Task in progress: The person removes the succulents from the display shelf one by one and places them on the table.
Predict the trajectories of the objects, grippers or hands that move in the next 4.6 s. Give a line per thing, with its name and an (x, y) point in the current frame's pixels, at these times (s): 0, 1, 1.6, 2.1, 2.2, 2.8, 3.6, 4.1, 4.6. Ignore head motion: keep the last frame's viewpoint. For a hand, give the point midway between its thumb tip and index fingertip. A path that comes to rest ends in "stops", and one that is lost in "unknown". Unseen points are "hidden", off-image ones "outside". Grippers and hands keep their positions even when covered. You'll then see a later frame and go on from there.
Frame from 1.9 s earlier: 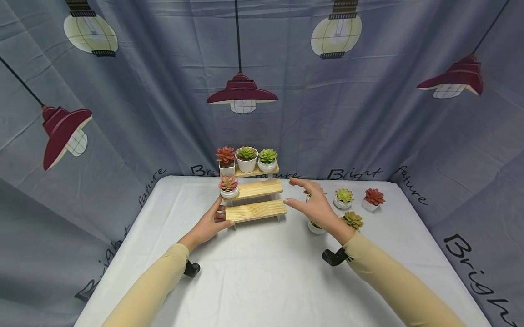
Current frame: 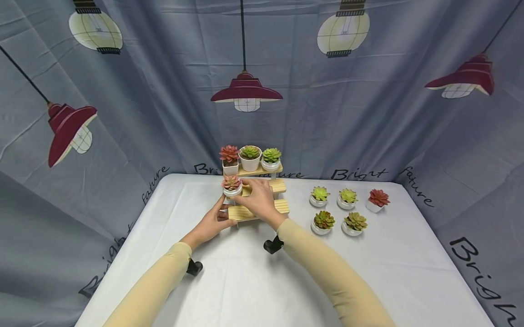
pink succulent in round white pot: (232, 186) (232, 186) (232, 186) (232, 186) (232, 185) (233, 185) (248, 178) (274, 175) (315, 176)
right hand: (241, 188) (238, 188) (237, 188) (237, 188) (238, 188) (239, 188) (254, 181) (281, 177) (324, 178)

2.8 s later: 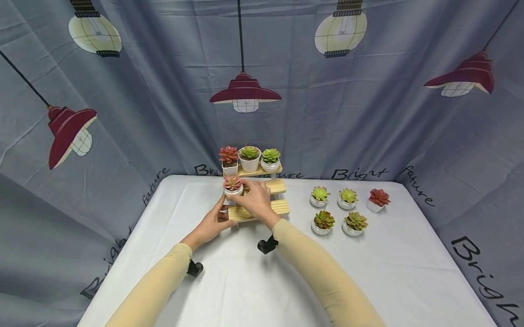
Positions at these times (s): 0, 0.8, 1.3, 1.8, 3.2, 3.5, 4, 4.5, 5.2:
pink succulent in round white pot: (232, 186) (247, 179) (273, 175) (314, 176) (387, 210) (387, 217) (388, 224) stops
right hand: (238, 188) (253, 181) (280, 177) (323, 178) (396, 214) (398, 221) (400, 228) stops

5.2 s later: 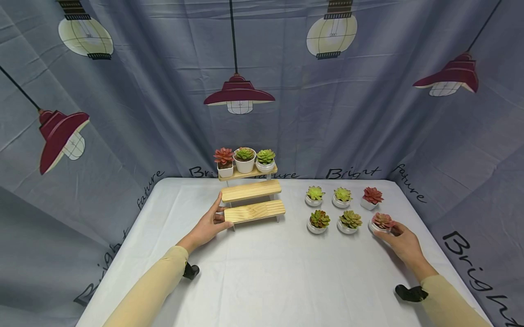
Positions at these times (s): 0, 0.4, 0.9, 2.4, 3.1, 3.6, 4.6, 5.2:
right hand: (391, 228) (391, 228) (391, 227) (348, 178) (304, 166) (288, 163) (272, 163) (271, 162)

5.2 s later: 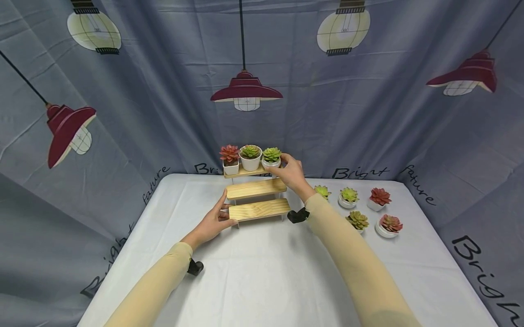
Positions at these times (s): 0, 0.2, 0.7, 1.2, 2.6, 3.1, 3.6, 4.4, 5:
light green succulent in shallow white pot: (271, 158) (272, 158) (271, 158) (280, 154) (320, 198) (324, 221) (323, 239) (324, 252) (326, 257)
right hand: (277, 160) (277, 160) (278, 160) (287, 156) (328, 199) (331, 223) (330, 241) (329, 255) (330, 258)

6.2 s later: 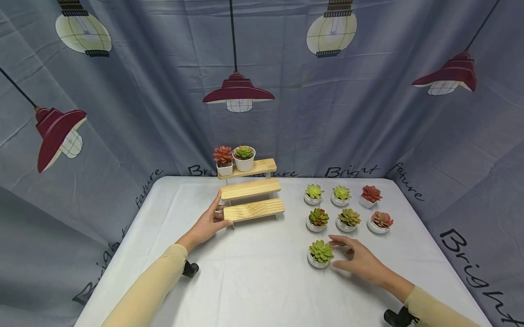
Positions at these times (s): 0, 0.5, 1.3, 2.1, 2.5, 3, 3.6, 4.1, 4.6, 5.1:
green succulent in tall round white pot: (243, 158) (243, 158) (243, 158) (243, 158) (243, 158) (243, 158) (243, 157) (244, 157) (245, 156) (255, 151)
right hand: (335, 250) (341, 214) (297, 174) (275, 161) (264, 156) (257, 156) (251, 161) (250, 162) (250, 162) (262, 155)

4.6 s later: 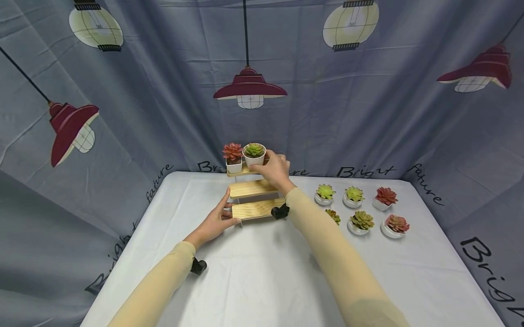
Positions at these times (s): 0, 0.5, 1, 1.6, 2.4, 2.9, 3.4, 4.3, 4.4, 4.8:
green succulent in tall round white pot: (255, 153) (265, 149) (275, 148) (293, 163) (325, 189) (353, 209) (369, 231) (370, 253) stops
right hand: (260, 160) (272, 153) (281, 154) (299, 168) (331, 194) (358, 214) (372, 237) (373, 258) stops

